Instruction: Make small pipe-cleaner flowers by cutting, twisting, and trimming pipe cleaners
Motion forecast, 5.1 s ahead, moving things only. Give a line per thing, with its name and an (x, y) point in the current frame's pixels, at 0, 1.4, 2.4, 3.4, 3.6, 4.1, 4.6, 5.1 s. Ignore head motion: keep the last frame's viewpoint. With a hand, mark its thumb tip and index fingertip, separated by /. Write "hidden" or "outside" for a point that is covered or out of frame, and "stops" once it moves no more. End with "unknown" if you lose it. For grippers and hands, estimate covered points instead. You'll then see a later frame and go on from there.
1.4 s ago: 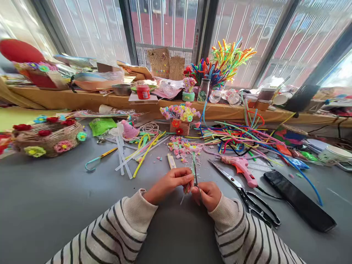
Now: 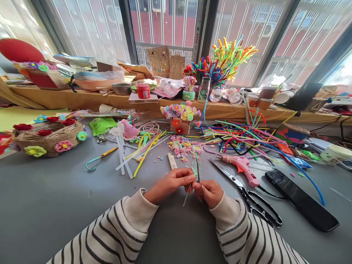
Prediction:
left hand: (195, 177)/(192, 186) (195, 175)/(193, 181) (194, 174)/(191, 179) (195, 175)/(193, 182) (195, 176)/(193, 183) (196, 177)/(189, 182) stops

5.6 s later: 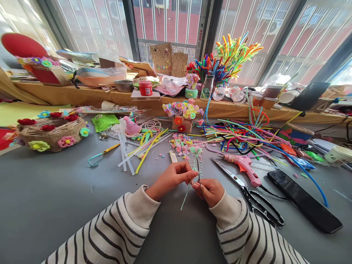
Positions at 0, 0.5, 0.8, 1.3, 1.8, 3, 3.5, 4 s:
right hand: (194, 183)/(202, 200) (194, 183)/(202, 199) (194, 183)/(201, 200) (195, 183)/(202, 200) (196, 181)/(203, 200) (195, 184)/(202, 200) (193, 184)/(203, 198) (193, 190)/(200, 202)

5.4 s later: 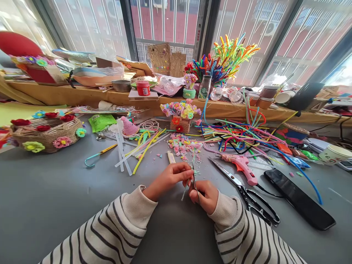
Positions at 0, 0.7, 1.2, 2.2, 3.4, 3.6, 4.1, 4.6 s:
right hand: (191, 192)/(196, 203) (192, 189)/(196, 204) (190, 192)/(197, 207) (190, 188)/(202, 204) (190, 186)/(201, 202) (190, 184)/(199, 202) (189, 187)/(197, 200) (191, 185)/(199, 201)

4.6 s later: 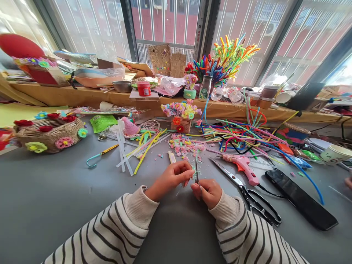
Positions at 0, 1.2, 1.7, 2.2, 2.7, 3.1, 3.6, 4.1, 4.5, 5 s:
small metal scissors: (197, 180) (200, 176) (185, 170) (188, 171) (188, 171) (188, 171) (187, 168) (184, 166) (185, 168) (195, 165)
pale green pipe-cleaner flower with stem: (189, 173) (190, 165) (188, 157) (188, 160) (189, 161) (189, 161) (186, 158) (183, 156) stops
black smartphone: (300, 198) (300, 198) (300, 198) (287, 185) (287, 183) (290, 185) (299, 201) stops
left hand: (194, 172)/(190, 177) (192, 167)/(191, 174) (188, 163)/(189, 169) (189, 163)/(191, 169) (190, 164)/(192, 169) (190, 164)/(192, 170) (187, 161)/(191, 165) (184, 159)/(186, 162) stops
right hand: (192, 184)/(200, 200) (192, 181)/(198, 200) (207, 180)/(201, 180) (281, 192)/(295, 183) (276, 192)/(301, 176) (276, 191)/(301, 177) (243, 179)/(242, 173) (192, 166)/(187, 169) (186, 176)/(182, 175) (192, 170)/(191, 172)

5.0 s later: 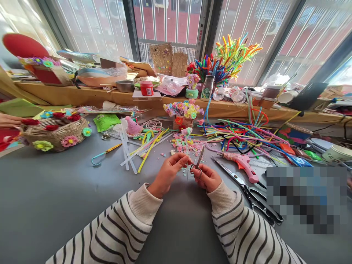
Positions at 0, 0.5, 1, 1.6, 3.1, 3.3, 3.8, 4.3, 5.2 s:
pale green pipe-cleaner flower with stem: (187, 155) (194, 159) stops
left hand: (189, 159)/(191, 163) (194, 164)/(194, 170) (195, 165)/(195, 173) (194, 164)/(194, 171) (195, 166)/(191, 172) (195, 165)/(190, 170) (196, 166)/(192, 171) (192, 162)/(192, 169) (195, 165)/(194, 172)
right hand: (195, 169)/(194, 171) (195, 178)/(195, 179) (193, 176)/(199, 181) (194, 172)/(201, 181) (193, 173)/(202, 181) (194, 173)/(201, 182) (194, 172)/(203, 181) (190, 179)/(197, 184) (194, 176)/(202, 184)

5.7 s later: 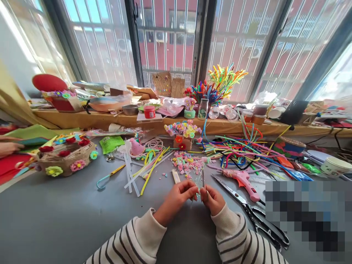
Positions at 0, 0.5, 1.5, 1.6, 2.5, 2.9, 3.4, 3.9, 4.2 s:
small metal scissors: (203, 185) (200, 188) (196, 191) (196, 192) (194, 192) (192, 194) stops
pale green pipe-cleaner flower with stem: (199, 183) (179, 160) (177, 130) (181, 128) hidden hidden hidden hidden hidden
left hand: (198, 187)/(198, 194) (180, 165)/(182, 164) (178, 133)/(178, 135) (180, 132)/(180, 132) (183, 133)/(182, 134) (184, 132)/(183, 133) (187, 135)/(185, 131) (185, 133)/(184, 131) (183, 132)/(182, 131)
right hand: (200, 189)/(201, 199) (193, 194)/(199, 201) (190, 198)/(197, 206) (190, 198)/(197, 206) (188, 202)/(196, 209) stops

